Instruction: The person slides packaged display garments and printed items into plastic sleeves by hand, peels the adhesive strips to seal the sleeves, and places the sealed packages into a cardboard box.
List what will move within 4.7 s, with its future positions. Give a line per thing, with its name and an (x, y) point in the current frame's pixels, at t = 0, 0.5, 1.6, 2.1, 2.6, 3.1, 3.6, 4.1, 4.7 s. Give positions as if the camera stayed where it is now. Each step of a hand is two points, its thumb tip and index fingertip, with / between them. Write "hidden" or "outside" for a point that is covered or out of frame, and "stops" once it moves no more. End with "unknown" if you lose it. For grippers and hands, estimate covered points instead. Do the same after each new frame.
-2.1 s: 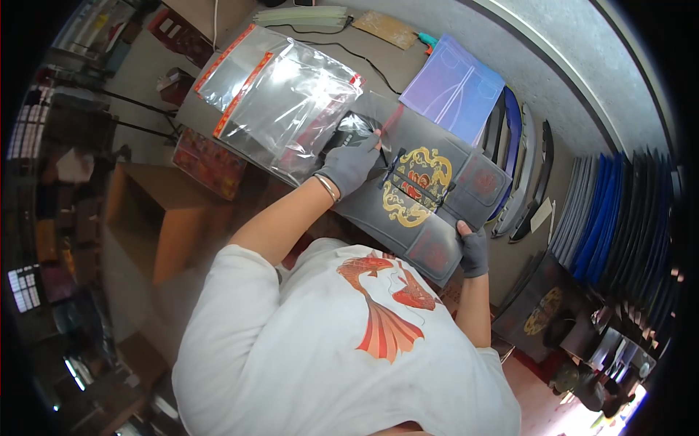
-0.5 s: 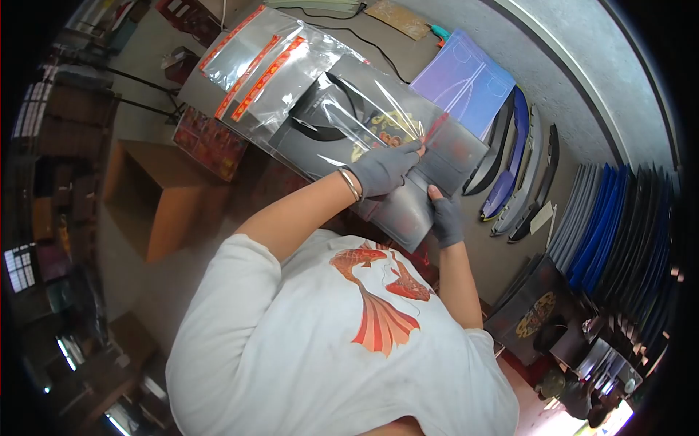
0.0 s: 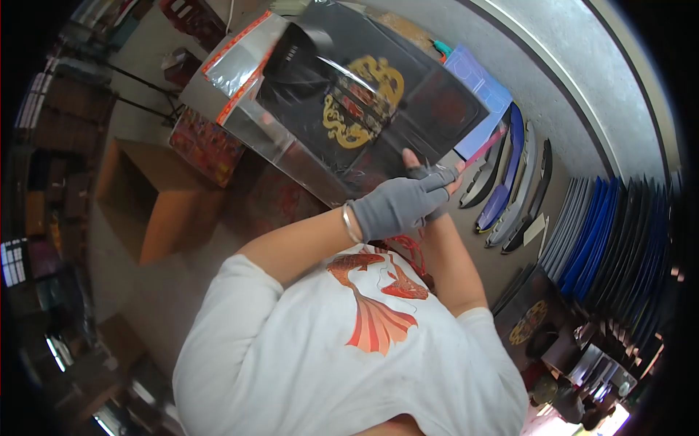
black paper shirt with gold emblem: (366, 100) (329, 106) (314, 90) (306, 89) (298, 103) (301, 108) (318, 126) (318, 116) (307, 121)
clear plastic sleeve with orange header: (366, 100) (329, 106) (314, 90) (310, 97) (298, 101) (301, 105) (317, 121) (318, 116) (307, 121)
blue printed paper trousers: (481, 93) (481, 93) (420, 172) (324, 146) (280, 99) (279, 89) (292, 101) (294, 102) (280, 109)
red adhesive backing strip: hidden hidden hidden hidden hidden hidden (363, 176) (414, 252) hidden
left hand: (425, 212)/(458, 182) (356, 163)/(358, 129) (339, 132)/(335, 127) (340, 149)/(336, 142) (334, 152)/(330, 144) (330, 153)/(328, 147) (342, 174)/(344, 155) (337, 177)/(339, 163) (302, 197)/(293, 197)
right hand: (423, 155)/(429, 146) (384, 152)/(382, 133) (456, 217)/(452, 216) (390, 162)/(390, 161) (361, 140)/(361, 137) (370, 131)/(372, 115) (374, 171)/(369, 165) (427, 261)/(421, 252) (393, 158)/(387, 136)

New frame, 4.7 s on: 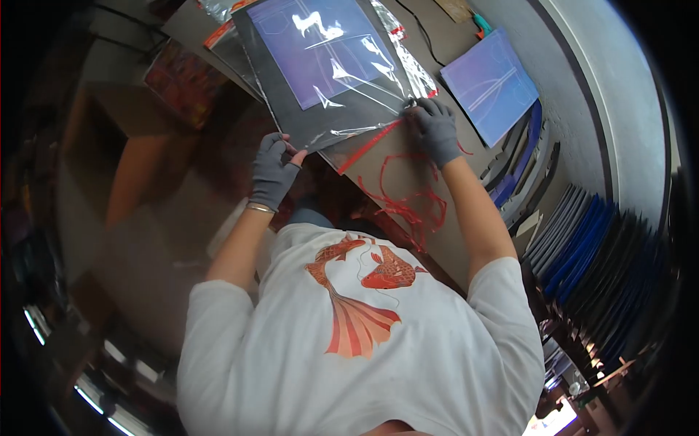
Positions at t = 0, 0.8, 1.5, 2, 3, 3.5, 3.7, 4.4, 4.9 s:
black paper shirt with gold emblem: (322, 65) (307, 41) (464, 340) (422, 341) hidden hidden hidden hidden hidden
clear plastic sleeve with orange header: (322, 65) (307, 38) (469, 330) (423, 339) hidden hidden hidden hidden hidden
blue printed paper trousers: (320, 46) (300, 27) hidden hidden hidden hidden hidden hidden hidden
black paper shirt with gold emblem: (506, 312) (506, 312) (506, 312) (506, 312) (490, 349) (495, 155) (448, 146) (476, 189) (467, 168)
clear plastic sleeve with orange header: hidden hidden hidden hidden hidden (309, 46) (309, 46) (319, 17) (317, 31)
left hand: (303, 155)/(293, 153) (287, 130)/(289, 125) (403, 231)/(418, 226) (450, 272)/(453, 263) (493, 296)/(506, 274) (441, 182)/(452, 175) (391, 145)/(391, 135) (338, 59)/(327, 39) (320, 98)/(317, 104)
right hand: (412, 124)/(411, 100) (385, 106)/(394, 69) (436, 403)/(446, 399) (405, 338)/(406, 332) (489, 367)/(496, 359) (508, 298)/(508, 255) (471, 215)/(466, 199) (496, 258)/(502, 245) (495, 239)/(497, 225)

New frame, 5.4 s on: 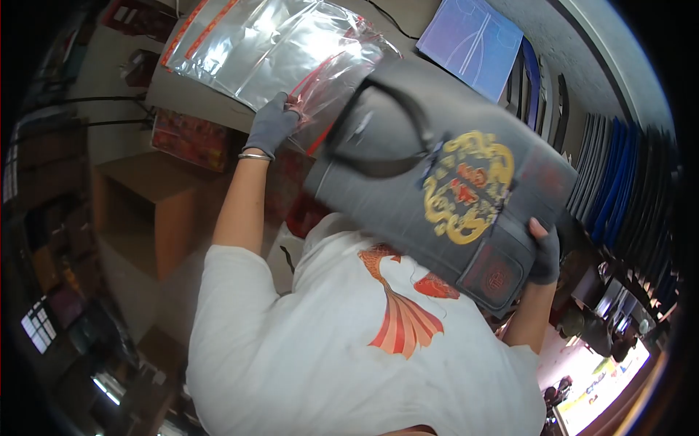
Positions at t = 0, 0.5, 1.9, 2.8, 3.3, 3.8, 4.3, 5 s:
black paper shirt with gold emblem: (453, 183) (425, 154) (413, 137) (411, 133) (410, 129) (395, 118) (401, 120) (397, 113)
clear plastic sleeve with orange header: (289, 54) (279, 67) (291, 54) (286, 53) (287, 53) (299, 65) (307, 67) (311, 69)
left hand: (297, 106)/(292, 104) (289, 134)/(281, 124) (353, 96)/(350, 82) (358, 100)/(378, 77) (364, 100)/(382, 74) (379, 115)/(396, 89) (383, 121)/(403, 88) (391, 113)/(417, 85)
right hand: (533, 217)/(525, 195) (491, 188)/(482, 175) (468, 172)/(468, 158) (468, 165)/(464, 154) (468, 161)/(464, 149) (454, 148)/(451, 140) (456, 153)/(452, 140) (457, 145)/(452, 137)

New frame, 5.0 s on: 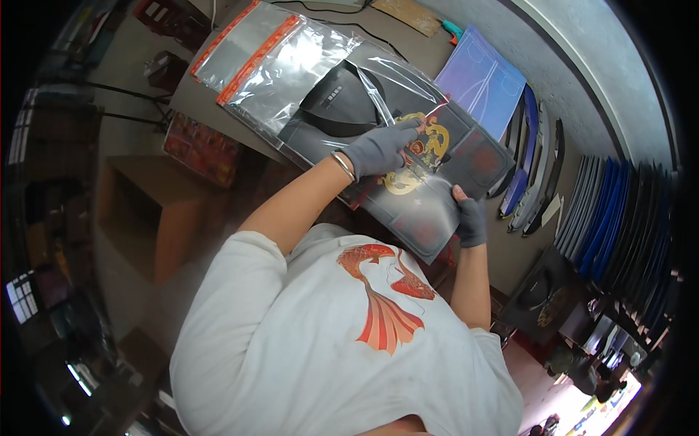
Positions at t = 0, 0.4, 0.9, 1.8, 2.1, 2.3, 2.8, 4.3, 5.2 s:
black paper shirt with gold emblem: (404, 153) (381, 127) (382, 125) (368, 121) (334, 76) (339, 87) (334, 89) (326, 99) (326, 110)
clear plastic sleeve with orange header: (333, 104) (345, 107) (351, 110) (355, 114) (322, 68) (339, 87) (333, 89) (323, 97) (326, 110)
blue printed paper trousers: (483, 81) (483, 81) (483, 81) (483, 81) (483, 81) (483, 81) (486, 87) (317, 81) (319, 90)
red adhesive backing strip: hidden hidden hidden hidden hidden (431, 111) (393, 150) (393, 150) (417, 180)
left hand: (400, 152)/(424, 128) (408, 151)/(433, 129) (419, 162)/(445, 140) (449, 202)/(483, 175) (448, 270)/(503, 252) (391, 144)/(397, 95) (366, 148)/(359, 136) (361, 145)/(354, 138) (359, 168)/(360, 148)
right hand: (455, 185)/(451, 178) (435, 165)/(434, 157) (443, 163)/(439, 156) (454, 154)/(468, 155) (406, 109)/(411, 93) (381, 119)/(378, 109) (500, 133)/(508, 137) (376, 113)/(376, 103) (425, 213)/(423, 207)

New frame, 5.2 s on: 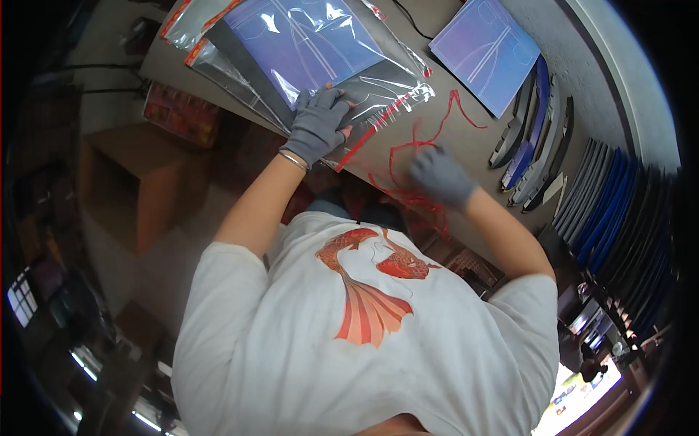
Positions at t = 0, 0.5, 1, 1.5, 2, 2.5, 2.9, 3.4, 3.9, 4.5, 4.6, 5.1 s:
black paper shirt with gold emblem: (311, 63) (313, 66) (309, 63) (296, 55) (286, 26) (455, 239) (406, 306) (436, 246) (457, 255) hidden hidden hidden
clear plastic sleeve with orange header: (311, 63) (313, 66) (309, 62) (296, 55) (285, 26) (461, 226) (406, 301) (436, 246) (456, 252) hidden hidden hidden
blue printed paper trousers: (303, 41) (303, 45) (295, 49) (282, 35) outside (393, 146) (420, 213) (434, 254) (459, 254) hidden hidden hidden
red adhesive backing strip: (413, 142) (476, 194) (409, 110) (409, 110) (409, 110) (409, 110) (409, 110) (409, 110) (409, 110) hidden hidden hidden
black paper shirt with gold emblem: (543, 284) (543, 284) (543, 284) (543, 284) (543, 284) (543, 284) (543, 284) (543, 284) (512, 208) (501, 196) (508, 192) (504, 185)
clear plastic sleeve with orange header: hidden hidden hidden hidden hidden hidden hidden (297, 32) (297, 32) (297, 32) (296, 46) (303, 60)
left hand: (349, 129)/(350, 106) (314, 171)/(307, 161) (282, 155)/(273, 156) (275, 145)/(265, 137) (267, 81)/(290, 56) (332, 55)/(342, 42) (374, 85)/(389, 78) (394, 128)/(399, 114) (458, 167)/(451, 159) (399, 114)/(388, 100) (362, 117)/(347, 104) (344, 125)/(335, 120)
right hand: (422, 182)/(420, 175) (465, 169)/(470, 149) (395, 90)/(402, 84) (318, 160)/(303, 130) (367, 41)/(353, 21) (421, 296)/(434, 297) (413, 337)/(414, 336) (481, 284)/(477, 281) (517, 251)/(520, 248) (509, 254)/(515, 238) (513, 253)/(519, 236) (520, 261)/(528, 242)

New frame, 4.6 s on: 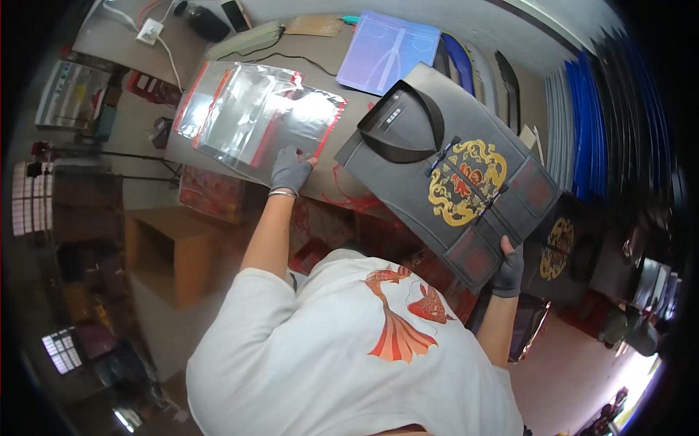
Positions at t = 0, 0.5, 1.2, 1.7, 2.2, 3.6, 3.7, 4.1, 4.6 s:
black paper shirt with gold emblem: (459, 177) (462, 173) (427, 178) (449, 188) (409, 174) (392, 174) stops
left hand: (320, 164)/(307, 157) (303, 174)/(299, 172) (297, 178)/(284, 170) (288, 181)/(287, 174) (287, 199)/(284, 184) (327, 166)/(323, 148) (325, 161)/(320, 145) (325, 158)/(325, 150) (331, 162)/(336, 139)
right hand: (504, 239)/(506, 221) (501, 241)/(507, 220) (482, 219)/(471, 210) (514, 219)/(510, 199) (478, 187)/(470, 175) (447, 199)/(444, 185) (447, 198)/(443, 184) stops

